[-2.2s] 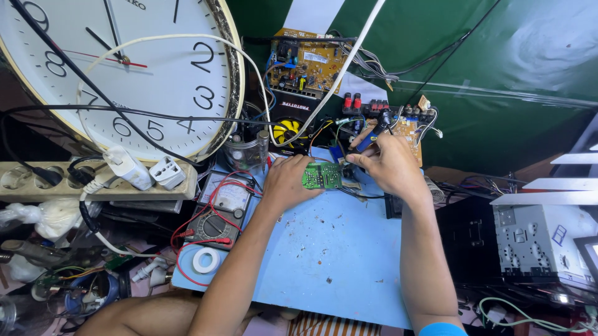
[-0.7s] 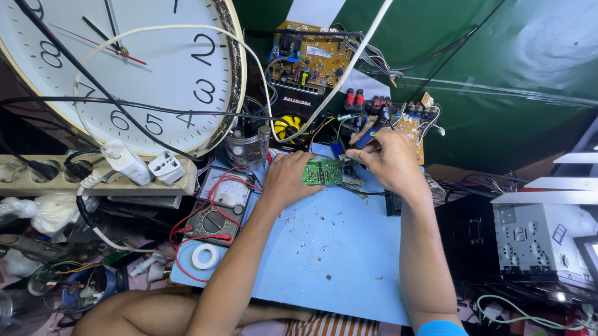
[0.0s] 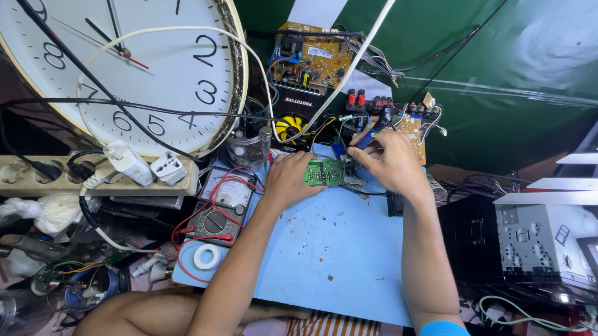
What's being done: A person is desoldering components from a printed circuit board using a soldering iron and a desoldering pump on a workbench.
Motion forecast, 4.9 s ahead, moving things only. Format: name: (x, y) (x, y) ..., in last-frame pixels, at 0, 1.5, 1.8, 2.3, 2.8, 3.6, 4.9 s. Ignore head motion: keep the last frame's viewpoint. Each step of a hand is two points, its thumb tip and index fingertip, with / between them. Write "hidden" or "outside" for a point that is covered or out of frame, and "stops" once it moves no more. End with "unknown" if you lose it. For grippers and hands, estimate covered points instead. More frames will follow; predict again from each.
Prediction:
right hand: (351, 153)/(352, 144) (357, 157)/(360, 149) (356, 158)/(360, 151) (355, 159)/(355, 149) (359, 152)/(367, 150) (363, 150)/(363, 146) (360, 149)/(358, 142)

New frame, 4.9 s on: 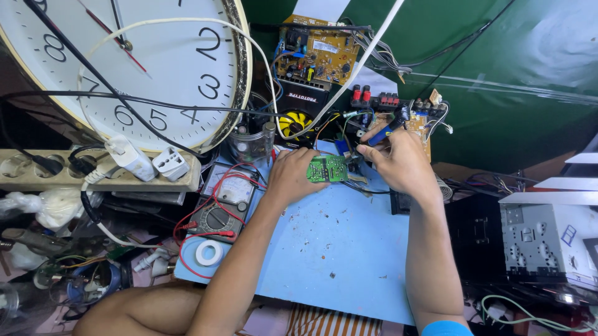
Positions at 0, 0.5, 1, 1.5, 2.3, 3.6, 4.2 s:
small green circuit board: (326, 170) (328, 173) (338, 172) hidden hidden hidden (336, 176)
blue soldering iron: (379, 136) (383, 129) (385, 129) (384, 124) (386, 126) (383, 128) (389, 128)
left hand: (325, 185)/(319, 157) (341, 187)/(320, 154) (364, 154)/(363, 142) (388, 126)/(386, 123) (389, 128)/(387, 125) (390, 130)/(386, 122) (346, 188)/(342, 159)
right hand: (364, 145)/(363, 138) (362, 146)/(371, 137) (363, 146)/(377, 136) (382, 135)/(385, 144) (382, 138)/(386, 147) (382, 138)/(387, 146) (375, 144)/(384, 136)

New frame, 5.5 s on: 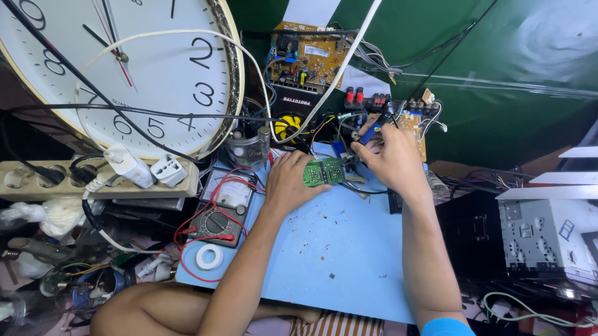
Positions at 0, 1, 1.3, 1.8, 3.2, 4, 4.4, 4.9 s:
right hand: (355, 150)/(360, 141) (358, 149)/(365, 140) (352, 148)/(358, 138) (349, 151)/(355, 141) (355, 155)/(356, 143) (361, 155)/(364, 149) stops

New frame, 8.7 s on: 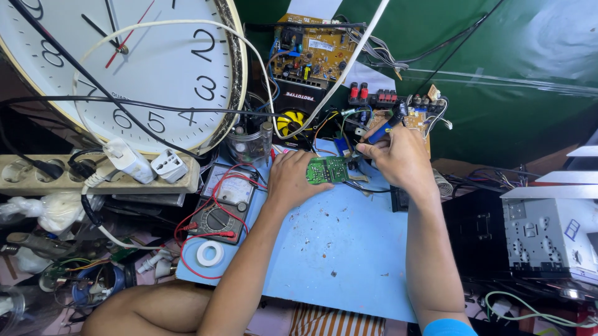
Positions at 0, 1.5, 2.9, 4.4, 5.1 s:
right hand: (361, 148)/(366, 140) (366, 147)/(373, 146) (364, 147)/(372, 145) (364, 148)/(373, 153) (361, 147)/(366, 144)

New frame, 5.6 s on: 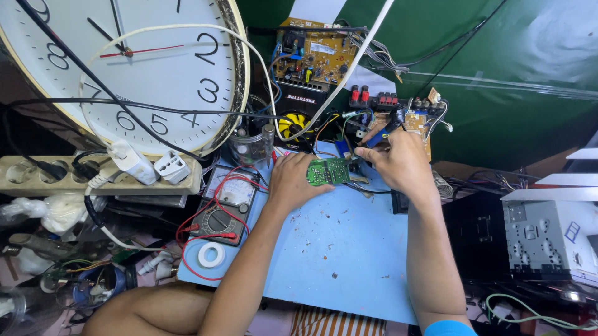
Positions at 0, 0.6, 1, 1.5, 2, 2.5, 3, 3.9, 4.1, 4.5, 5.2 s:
right hand: (361, 151)/(366, 147) (357, 153)/(376, 160) (359, 147)/(375, 158) (364, 156)/(370, 151) (363, 150)/(375, 157) (365, 151)/(378, 162) (365, 150)/(376, 156) (362, 155)/(369, 151) (360, 154)/(373, 156) (359, 151)/(378, 159) (361, 150)/(381, 160)

